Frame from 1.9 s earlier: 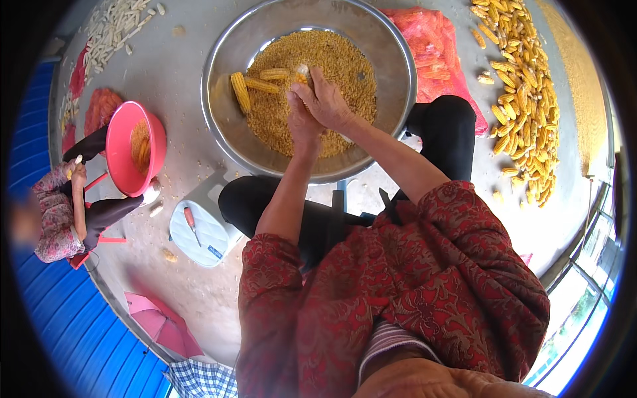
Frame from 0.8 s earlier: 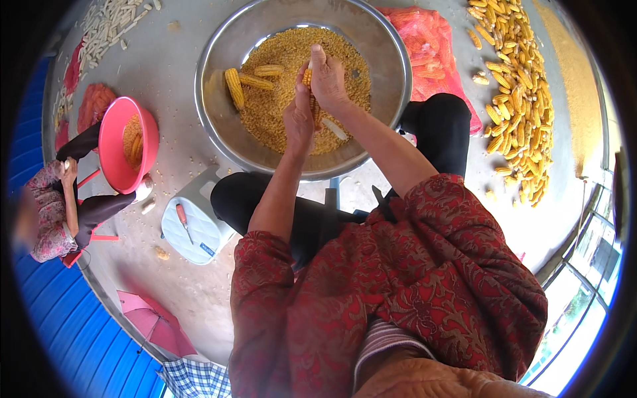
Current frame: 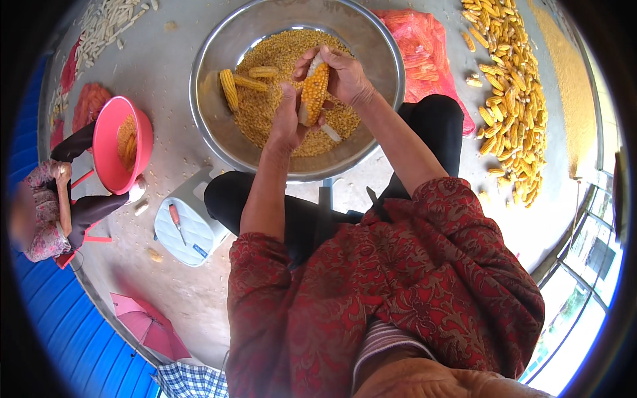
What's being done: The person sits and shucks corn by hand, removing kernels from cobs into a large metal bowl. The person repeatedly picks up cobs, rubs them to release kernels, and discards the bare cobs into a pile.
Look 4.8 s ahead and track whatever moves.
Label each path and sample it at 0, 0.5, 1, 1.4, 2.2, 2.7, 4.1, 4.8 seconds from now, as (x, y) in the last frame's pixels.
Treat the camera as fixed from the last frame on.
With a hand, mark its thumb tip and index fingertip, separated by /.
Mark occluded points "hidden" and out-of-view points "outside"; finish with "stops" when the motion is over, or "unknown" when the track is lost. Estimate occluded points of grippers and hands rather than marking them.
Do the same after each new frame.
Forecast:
left hand: (282, 81)/(320, 87) (306, 89)/(319, 98) (297, 85)/(315, 88) (307, 86)/(316, 80) stops
right hand: (326, 46)/(310, 56) (307, 53)/(307, 70) (306, 59)/(306, 75) (308, 57)/(306, 74) (321, 48)/(318, 63) (320, 50)/(318, 64) (312, 56)/(312, 73) (309, 57)/(310, 73)

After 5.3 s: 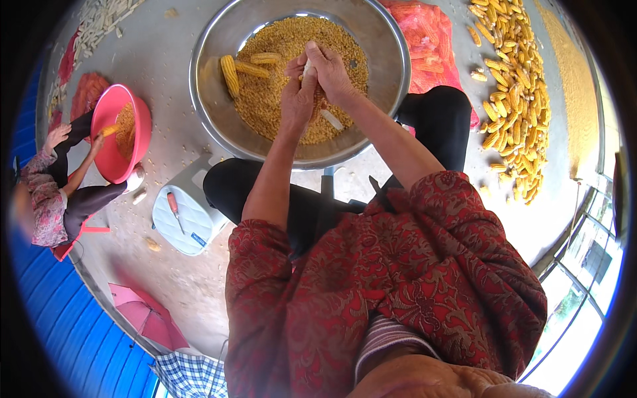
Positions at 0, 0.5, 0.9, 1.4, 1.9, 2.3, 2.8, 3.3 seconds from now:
left hand: (306, 69)/(322, 72) (323, 77)/(318, 79) (306, 67)/(322, 75) (292, 69)/(320, 78) (282, 70)/(311, 67) (285, 56)/(297, 56) (277, 49)/(295, 60) (269, 44)/(283, 57)
right hand: (312, 46)/(304, 61) (329, 44)/(321, 51) (334, 31)/(316, 55) (328, 37)/(314, 62) (314, 54)/(299, 63) (305, 66)/(295, 64) (304, 88)/(300, 74) (327, 69)/(307, 86)

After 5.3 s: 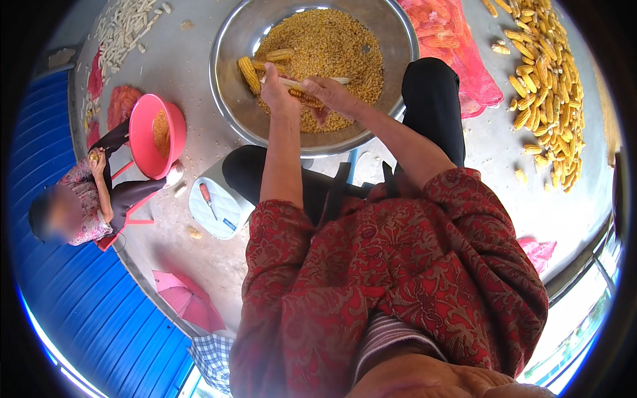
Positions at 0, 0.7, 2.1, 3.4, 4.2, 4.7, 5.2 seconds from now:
partly shelled yellow corn ear: (301, 93) (299, 90) (302, 98) (296, 102) (283, 97) (294, 98) (290, 95)
left hand: (266, 64)/(277, 73) (263, 72)/(287, 75) (273, 81)/(291, 83) (263, 82)/(283, 72) (245, 81)/(265, 86) (241, 78)/(260, 82) (240, 71)/(258, 78)
right hand: (302, 84)/(302, 96) (302, 85)/(296, 82) (295, 81)/(285, 88) (275, 79)/(271, 89) (287, 87)/(294, 92) (301, 69)/(293, 95) (295, 75)/(296, 97)

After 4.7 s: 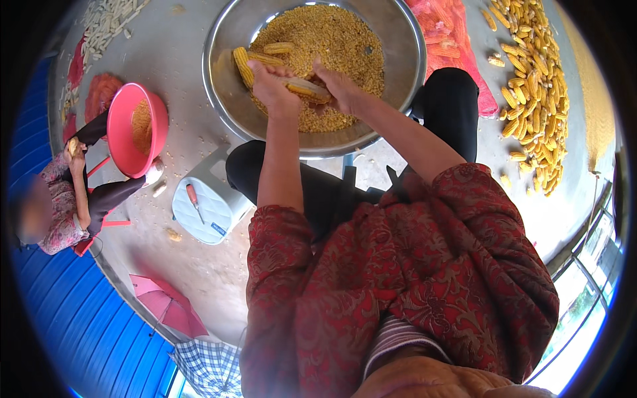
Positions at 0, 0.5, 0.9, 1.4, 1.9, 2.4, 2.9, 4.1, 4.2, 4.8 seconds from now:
partly shelled yellow corn ear: (305, 90) (302, 86) (281, 72) (287, 75) (321, 58) (330, 61) (329, 64) (319, 78) (321, 79) (321, 87)
left hand: (247, 63)/(269, 69) (247, 55)/(267, 64) (233, 62)/(255, 64) (241, 72)/(266, 67) (303, 58)/(319, 65) (326, 64)/(332, 77) (321, 57)/(330, 54) (302, 47)/(327, 54) stops
right hand: (316, 60)/(302, 86) (310, 65)/(307, 89) (306, 60)/(307, 80) (311, 68)/(307, 77) (338, 27)/(333, 36) (339, 34)/(328, 40) (338, 34)/(328, 40) (322, 51)/(315, 51) (324, 49)/(316, 50) (317, 58)/(310, 60)

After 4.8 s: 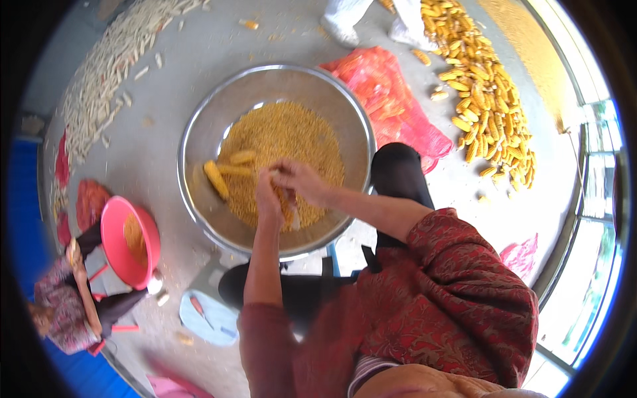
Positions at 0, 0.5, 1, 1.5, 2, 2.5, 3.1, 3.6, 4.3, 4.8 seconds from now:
partly shelled yellow corn ear: (286, 200) (276, 182) (235, 189) (241, 183) (243, 185) (252, 180) (286, 187) (287, 184) (290, 181) (299, 176)
bare white corn cob: (314, 200) (314, 200) (314, 200) (314, 200) (301, 210) (274, 183) (274, 184) (283, 178) (289, 167) (301, 151)
left hand: (263, 169)/(284, 170) (281, 173)/(280, 171) (243, 184)/(243, 178) (253, 183)/(252, 174) (256, 184)/(253, 177) (268, 181)/(263, 176) (307, 192)/(304, 189) (304, 195)/(302, 196) (303, 188)/(300, 192) (302, 194)/(295, 189)
right hand: (275, 176)/(270, 177) (281, 155)/(278, 153) (305, 185)/(311, 184) (312, 197)/(310, 185) (306, 212)/(305, 202) (284, 188)/(282, 180) (282, 181)/(283, 170) (280, 179)/(288, 175) (281, 169)/(289, 168) (291, 141)/(294, 149)

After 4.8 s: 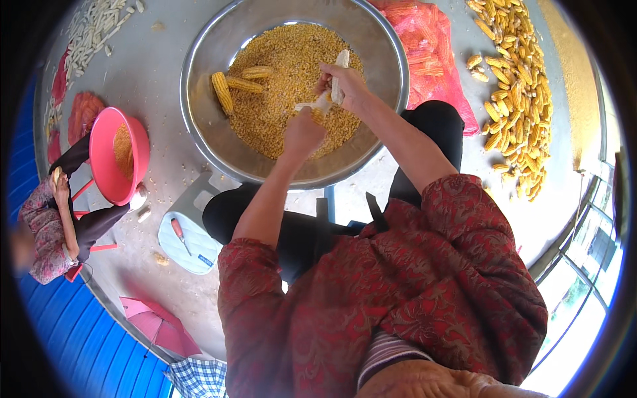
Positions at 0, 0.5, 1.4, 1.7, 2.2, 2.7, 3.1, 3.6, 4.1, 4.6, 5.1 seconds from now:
partly shelled yellow corn ear: (320, 104) (325, 108) (310, 104) (299, 82) (284, 81) (307, 97) (306, 97) (308, 93) (305, 96) (302, 100) (299, 103)
bare white corn cob: (339, 77) (347, 81) (338, 94) (343, 94) (319, 94) (314, 77) (316, 75) (333, 54) (258, 119) (259, 102) (310, 69)
left hand: (319, 125)/(313, 117) (323, 125)/(318, 116) (307, 118)/(299, 95) (297, 85)/(290, 68) (271, 81)/(295, 92) (307, 88)/(311, 104) (296, 85)/(321, 105) (293, 82)/(322, 99) (321, 89)/(312, 76) (295, 80)/(311, 88) (292, 84)/(317, 97)
right hand: (321, 65)/(323, 75) (325, 68)/(329, 79) (315, 84)/(320, 87) (325, 69)/(320, 76) (304, 74)/(304, 66) (300, 70)/(308, 72) (295, 73)/(298, 65) (303, 63)/(302, 60) (303, 83)/(302, 71) (284, 84)/(285, 70) (287, 80)/(285, 76)

